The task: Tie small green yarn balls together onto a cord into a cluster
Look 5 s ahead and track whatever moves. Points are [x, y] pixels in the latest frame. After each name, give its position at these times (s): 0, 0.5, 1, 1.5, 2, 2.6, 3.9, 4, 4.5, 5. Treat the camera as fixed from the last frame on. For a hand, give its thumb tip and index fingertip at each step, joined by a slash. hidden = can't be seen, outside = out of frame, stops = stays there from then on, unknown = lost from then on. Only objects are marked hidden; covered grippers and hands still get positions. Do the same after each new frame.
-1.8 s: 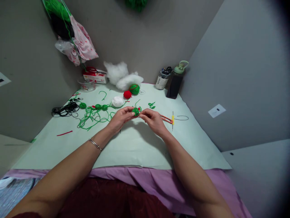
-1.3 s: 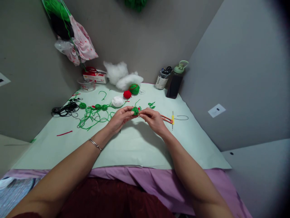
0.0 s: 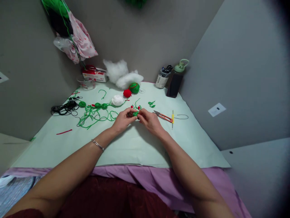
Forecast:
small green yarn ball with dark stripes: [135, 114] [139, 120] [137, 113] [135, 112] [134, 111] [136, 111] [137, 113] [136, 112] [138, 119] [140, 125]
left hand: [138, 117]/[138, 112] [140, 120]/[142, 118] [137, 114]/[140, 110] [136, 111]/[137, 109] [137, 114]/[137, 109] [137, 115]/[139, 108] [139, 116]/[139, 110] [139, 116]/[138, 110] [141, 119]/[141, 117] [143, 122]/[144, 125]
right hand: [138, 116]/[139, 117] [161, 98]/[162, 102] [154, 104]/[153, 105] [144, 113]/[142, 114] [144, 114]/[142, 117] [143, 114]/[142, 115] [141, 114]/[141, 115] [142, 115]/[142, 114] [139, 114]/[139, 116] [155, 103]/[157, 107]

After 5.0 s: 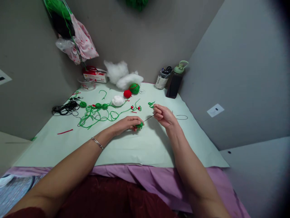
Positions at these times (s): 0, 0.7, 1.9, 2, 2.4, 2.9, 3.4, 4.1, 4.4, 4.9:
small green yarn ball with dark stripes: [140, 125] [135, 113] [136, 114] [136, 114] [136, 115] [136, 113] [137, 116] [135, 111] [134, 112] [135, 120]
short dark green yarn strand: [148, 118] hidden hidden hidden hidden hidden hidden [141, 117] hidden hidden
left hand: [143, 122]/[143, 125] [138, 116]/[139, 111] [140, 118]/[139, 112] [140, 118]/[139, 111] [139, 118]/[139, 112] [140, 117]/[139, 111] [140, 120]/[140, 115] [139, 114]/[137, 109] [139, 116]/[137, 111] [137, 125]/[137, 120]
right hand: [154, 104]/[157, 107] [144, 112]/[143, 113] [141, 116]/[141, 117] [141, 116]/[141, 117] [138, 117]/[142, 117] [142, 116]/[140, 116] [141, 119]/[142, 117] [142, 114]/[145, 116] [141, 114]/[144, 117] [143, 118]/[143, 120]

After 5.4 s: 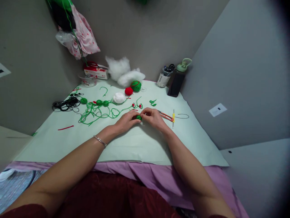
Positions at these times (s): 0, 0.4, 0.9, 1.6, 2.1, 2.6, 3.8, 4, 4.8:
small green yarn ball with dark stripes: [139, 117] [144, 122] [141, 121] [137, 114] [139, 118] [138, 115] [138, 110] [138, 110] [139, 116]
orange thread snips: [166, 116] [166, 116] [166, 116] [166, 116] hidden hidden [161, 112] [160, 109] [147, 114]
left hand: [141, 121]/[141, 119] [147, 123]/[146, 123] [144, 117]/[145, 116] [137, 110]/[142, 111] [140, 112]/[144, 114] [139, 110]/[143, 112] [139, 111]/[141, 103] [139, 114]/[141, 103] [139, 119]/[145, 106]
right hand: [141, 116]/[141, 117] [152, 104]/[153, 105] [147, 106]/[148, 108] [145, 114]/[140, 108] [153, 104]/[154, 110] [149, 108]/[149, 109] [160, 114]/[159, 113] [161, 110]/[158, 111] [144, 113]/[145, 118]

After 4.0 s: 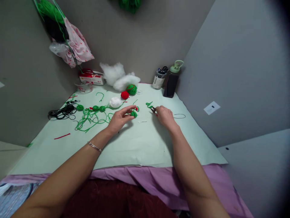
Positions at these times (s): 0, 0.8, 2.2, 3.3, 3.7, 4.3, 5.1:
small green yarn ball with dark stripes: [134, 114] [135, 119] [139, 123] [132, 115] [132, 115] [129, 111] [131, 115]
orange thread snips: [155, 111] [142, 117] [146, 118] hidden hidden hidden hidden
left hand: [135, 117]/[136, 107] [135, 122]/[140, 109] [139, 125]/[142, 109] [133, 112]/[134, 112] [133, 112]/[135, 111] [130, 107]/[129, 111] [131, 111]/[133, 113]
right hand: [157, 111]/[155, 113] [140, 116]/[141, 121] [142, 116]/[140, 105] [140, 114]/[141, 117] [147, 109]/[146, 112] [146, 109]/[145, 110] [144, 109]/[143, 112]

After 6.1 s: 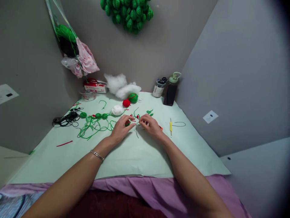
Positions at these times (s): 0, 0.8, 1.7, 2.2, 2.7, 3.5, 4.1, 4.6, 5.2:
short dark green yarn strand: [136, 129] [113, 106] hidden hidden hidden hidden hidden hidden hidden
left hand: [134, 124]/[135, 121] [112, 102]/[111, 104] [86, 101]/[83, 98] [130, 127]/[133, 123] [135, 119]/[133, 117] [130, 119]/[129, 118] [139, 123]/[138, 129] [136, 120]/[137, 125] [133, 116]/[136, 124]
right hand: [140, 122]/[139, 124] [147, 128]/[146, 131] [141, 124]/[141, 123] [149, 114]/[149, 115] [141, 126]/[142, 127] [137, 128]/[138, 130] [140, 124]/[140, 126] [135, 126]/[136, 128] [146, 116]/[146, 118]

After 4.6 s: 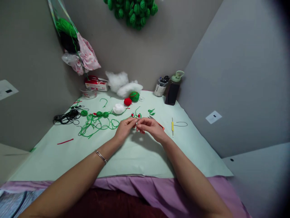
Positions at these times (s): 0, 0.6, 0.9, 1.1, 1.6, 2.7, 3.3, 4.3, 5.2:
metal yarn needle: hidden [148, 117] [142, 119] [139, 120] [133, 123] hidden hidden hidden hidden
left hand: [138, 119]/[139, 124] [135, 115]/[138, 124] [137, 116]/[138, 127] [139, 118]/[139, 129] [136, 117]/[137, 120] [137, 122]/[141, 116] stops
right hand: [137, 126]/[138, 128] [149, 116]/[149, 117] [141, 116]/[140, 118] [141, 118]/[141, 121] [135, 123]/[134, 124] [138, 120]/[137, 123] [138, 120]/[138, 123] stops

